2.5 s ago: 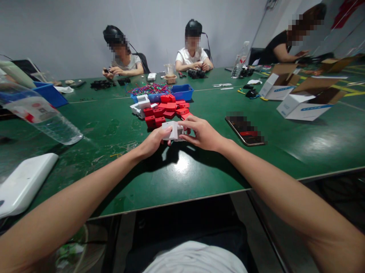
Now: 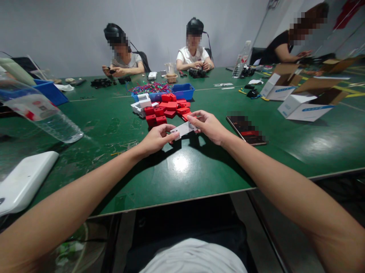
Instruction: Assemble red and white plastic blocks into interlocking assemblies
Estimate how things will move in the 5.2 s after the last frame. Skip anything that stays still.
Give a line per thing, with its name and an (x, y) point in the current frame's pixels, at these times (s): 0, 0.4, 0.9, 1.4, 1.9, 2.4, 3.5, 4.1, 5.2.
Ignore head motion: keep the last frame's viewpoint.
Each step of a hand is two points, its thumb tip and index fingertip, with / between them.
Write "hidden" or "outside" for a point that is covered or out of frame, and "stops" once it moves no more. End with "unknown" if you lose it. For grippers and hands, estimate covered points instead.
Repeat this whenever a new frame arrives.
left hand: (183, 135)/(178, 132) (182, 133)/(178, 132) (183, 134)/(179, 134) (183, 135)/(177, 130) (178, 134)/(174, 134) (177, 136)/(174, 136) (178, 135)/(175, 135) (185, 148)/(178, 120) (186, 150)/(178, 128)
right hand: (184, 118)/(189, 118) (184, 123)/(190, 116) (186, 127)/(186, 114) (185, 125)/(183, 115) (183, 125)/(181, 120) (183, 125)/(180, 120) (186, 121)/(186, 115) (182, 128)/(183, 118) (190, 130)/(191, 121)

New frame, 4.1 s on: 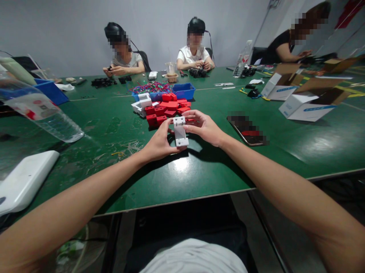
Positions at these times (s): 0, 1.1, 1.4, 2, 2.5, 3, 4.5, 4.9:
left hand: (186, 148)/(179, 120) (187, 150)/(179, 128) (187, 150)/(180, 126) (187, 151)/(180, 127) (187, 150)/(180, 127) (184, 147)/(177, 125) stops
right hand: (183, 127)/(184, 118) (191, 129)/(192, 121) (195, 128)/(193, 120) (195, 122)/(197, 116) (200, 116)/(198, 113) (198, 113)/(194, 119) (193, 120)/(193, 116) (194, 115)/(192, 121)

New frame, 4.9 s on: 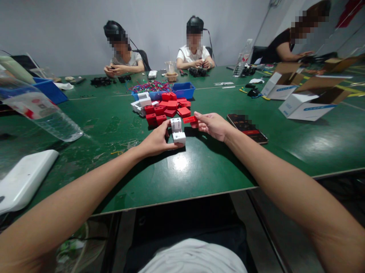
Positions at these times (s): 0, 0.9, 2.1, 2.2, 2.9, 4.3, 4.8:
red plastic block: (191, 121) (195, 119) (201, 117) (199, 117) (195, 117) (190, 120) (189, 117)
right hand: (193, 114)/(192, 120) (199, 106)/(195, 119) (201, 111)/(195, 118) (201, 111)/(196, 117) (192, 124)/(195, 117) stops

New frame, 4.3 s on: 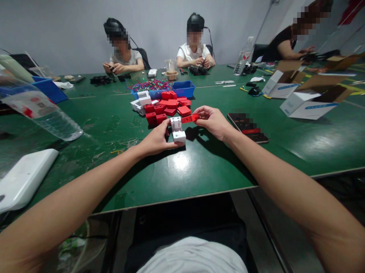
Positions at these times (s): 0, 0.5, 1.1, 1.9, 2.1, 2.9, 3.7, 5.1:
red plastic block: (190, 118) (189, 116) (184, 123) (185, 124) (185, 124) (182, 119) (182, 121) (181, 123)
left hand: (183, 145)/(177, 122) (184, 145)/(177, 123) (184, 146)/(177, 122) (184, 146)/(177, 121) (184, 146)/(177, 120) (184, 144)/(177, 116) stops
right hand: (194, 124)/(194, 116) (194, 122)/(195, 114) (186, 125)/(189, 119) (185, 126)/(186, 119) (184, 131)/(184, 119) (186, 132)/(183, 112) (185, 133)/(182, 115) (185, 136)/(181, 117)

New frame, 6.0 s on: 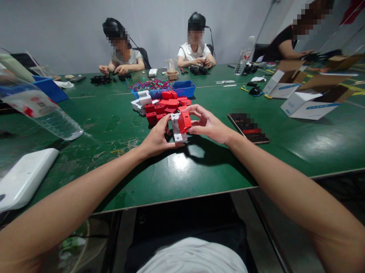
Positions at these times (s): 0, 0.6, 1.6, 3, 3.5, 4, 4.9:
red plastic block: (185, 110) (185, 110) (185, 110) (192, 119) (192, 121) (194, 122) (198, 122)
left hand: (184, 145)/(177, 115) (184, 145)/(177, 115) (185, 145)/(178, 118) (186, 146)/(180, 124) stops
right hand: (188, 133)/(186, 113) (184, 136)/(182, 117) (189, 122)/(188, 115) (192, 125)/(189, 117) (191, 129)/(188, 116) (196, 132)/(192, 118) (194, 112)/(193, 117)

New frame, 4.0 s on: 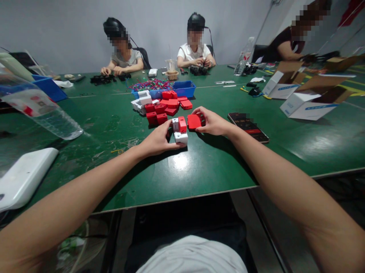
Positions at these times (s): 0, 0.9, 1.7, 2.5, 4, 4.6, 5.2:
right hand: (196, 131)/(193, 117) (194, 112)/(194, 117) (189, 116)/(190, 115) (192, 114)/(190, 116) (197, 103)/(195, 115) (201, 105)/(193, 115) (193, 116)/(191, 111)

